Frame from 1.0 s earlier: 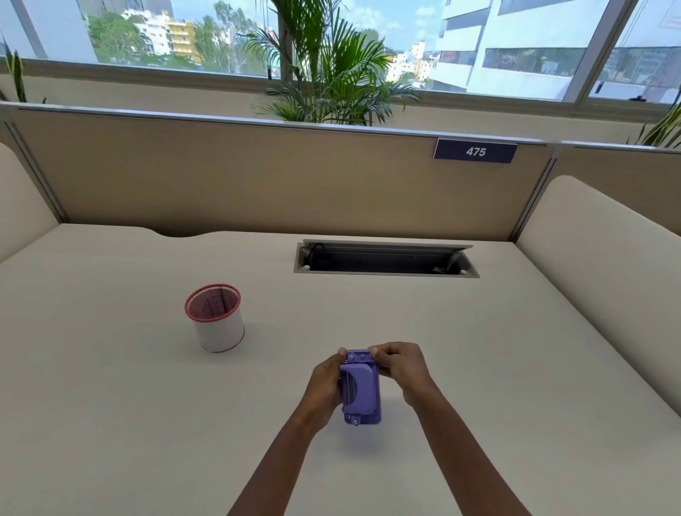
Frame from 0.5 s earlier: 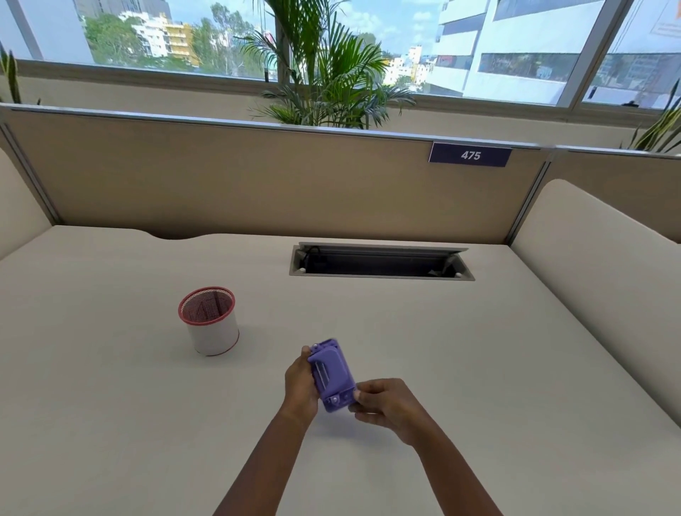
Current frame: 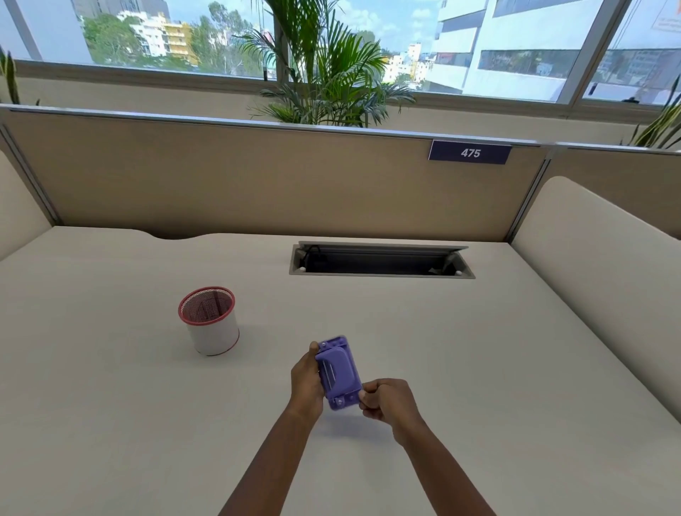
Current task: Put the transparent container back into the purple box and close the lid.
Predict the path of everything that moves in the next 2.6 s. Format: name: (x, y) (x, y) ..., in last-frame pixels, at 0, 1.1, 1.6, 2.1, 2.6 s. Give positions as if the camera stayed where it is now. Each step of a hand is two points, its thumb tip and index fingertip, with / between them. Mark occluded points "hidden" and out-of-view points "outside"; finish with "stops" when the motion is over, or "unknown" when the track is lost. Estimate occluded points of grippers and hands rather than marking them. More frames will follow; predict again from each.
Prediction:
purple plastic box (hole-punch-like): (339, 372) (358, 361) (363, 363) (369, 370) (411, 367)
left hand: (317, 343)/(329, 347) (350, 375)/(362, 369) (353, 388)/(368, 382) (357, 393)/(370, 387) (335, 373)/(336, 355)
right hand: (361, 398)/(356, 395) (367, 362)/(363, 366) (369, 362)/(368, 365) (376, 372)/(377, 381) (420, 370)/(427, 378)

